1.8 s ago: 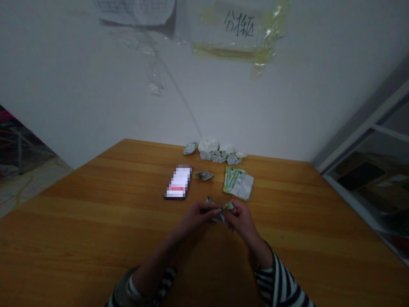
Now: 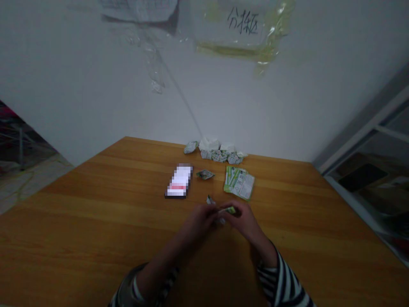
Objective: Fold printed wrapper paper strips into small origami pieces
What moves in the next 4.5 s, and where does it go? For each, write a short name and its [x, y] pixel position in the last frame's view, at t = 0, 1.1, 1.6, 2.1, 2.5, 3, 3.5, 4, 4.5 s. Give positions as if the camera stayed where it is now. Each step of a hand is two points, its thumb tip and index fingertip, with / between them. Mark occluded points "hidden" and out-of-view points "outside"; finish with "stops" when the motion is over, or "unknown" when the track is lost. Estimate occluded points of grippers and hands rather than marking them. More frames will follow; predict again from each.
green-and-white wrapper paper strip: [227, 210] [226, 203] [224, 208] [219, 205] [220, 205] [215, 211] [218, 206] [223, 211] [216, 204]
left hand: [222, 215]/[224, 219] [224, 215]/[231, 215] [224, 211]/[232, 208] unknown
right hand: [223, 211]/[221, 210] [224, 207]/[225, 194] [226, 206]/[227, 190] [223, 214]/[219, 195] [230, 207]/[224, 205] [223, 211]/[216, 208] [218, 209]/[217, 199] [218, 219]/[216, 203] [220, 209]/[216, 197]

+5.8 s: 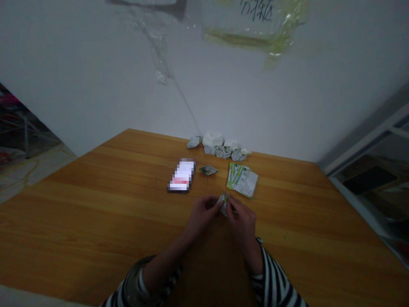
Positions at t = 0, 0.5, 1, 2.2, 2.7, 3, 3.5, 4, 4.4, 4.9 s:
left hand: [224, 203]/[225, 203] [222, 201]/[221, 205] [224, 208]/[230, 206] [224, 205]/[226, 197] [223, 208]/[224, 199] [222, 206]/[224, 202] [221, 198]/[222, 197] [217, 195]/[220, 194] [220, 202]/[221, 195] [217, 197]/[217, 199]
right hand: [228, 206]/[224, 195] [225, 208]/[220, 201] [223, 205]/[220, 201] [228, 205]/[224, 193] [230, 207]/[229, 203] [230, 207]/[228, 203] [228, 201]/[228, 202] [228, 201]/[231, 199] [233, 199]/[231, 196] [228, 201]/[229, 200]

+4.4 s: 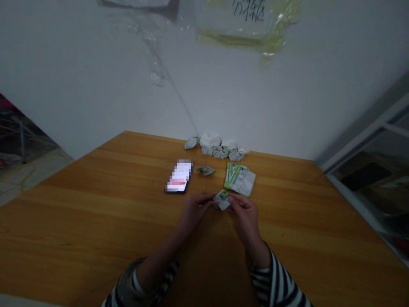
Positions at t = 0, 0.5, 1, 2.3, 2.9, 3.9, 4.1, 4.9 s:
green-and-white wrapper paper strip: [222, 200] [219, 201] [217, 206] [220, 199] [220, 203] [223, 205] [216, 204] [214, 201]
left hand: [217, 202]/[218, 195] [214, 197]/[214, 199] [218, 199]/[219, 204] [216, 203]/[219, 195] [214, 204]/[217, 206] [222, 208]/[228, 204] [215, 210]/[221, 205] [218, 204]/[217, 191]
right hand: [229, 198]/[228, 195] [225, 201]/[226, 200] [220, 203]/[221, 195] [222, 204]/[221, 196] [221, 203]/[222, 204] [225, 201]/[221, 195] [216, 209]/[215, 194] [223, 205]/[218, 199]

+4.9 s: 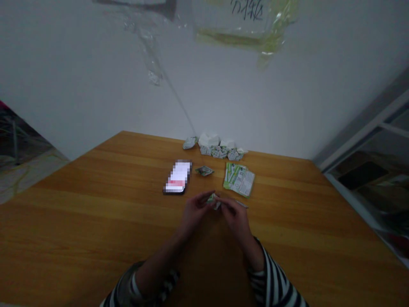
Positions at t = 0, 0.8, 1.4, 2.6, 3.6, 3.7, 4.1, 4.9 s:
left hand: [218, 204]/[216, 192] [219, 205]/[223, 205] [206, 193]/[208, 196] [220, 211]/[220, 205] [216, 209]/[214, 211] [216, 208]/[215, 210] [214, 201]/[208, 199] [216, 200]/[215, 209]
right hand: [222, 205]/[218, 200] [219, 205]/[217, 205] [224, 201]/[224, 202] [223, 203]/[221, 209] [221, 203]/[222, 210] [222, 202]/[223, 210] [218, 203]/[219, 201] [218, 206]/[216, 205]

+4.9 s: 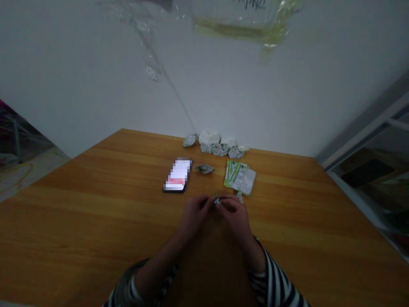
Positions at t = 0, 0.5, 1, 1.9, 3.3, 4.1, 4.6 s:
green-and-white wrapper paper strip: [217, 201] [217, 200] [214, 202] [225, 201] [216, 197] [214, 203] [207, 202]
left hand: [216, 199]/[215, 207] [214, 204]/[218, 200] [212, 201]/[213, 196] [217, 202]/[217, 202] [213, 194]/[213, 190] [211, 196]/[215, 192] [201, 190]/[207, 190]
right hand: [218, 204]/[216, 204] [218, 205]/[216, 208] [213, 211]/[210, 203] [232, 196]/[232, 192] [224, 200]/[223, 201] [218, 208]/[215, 212] [218, 207]/[215, 206]

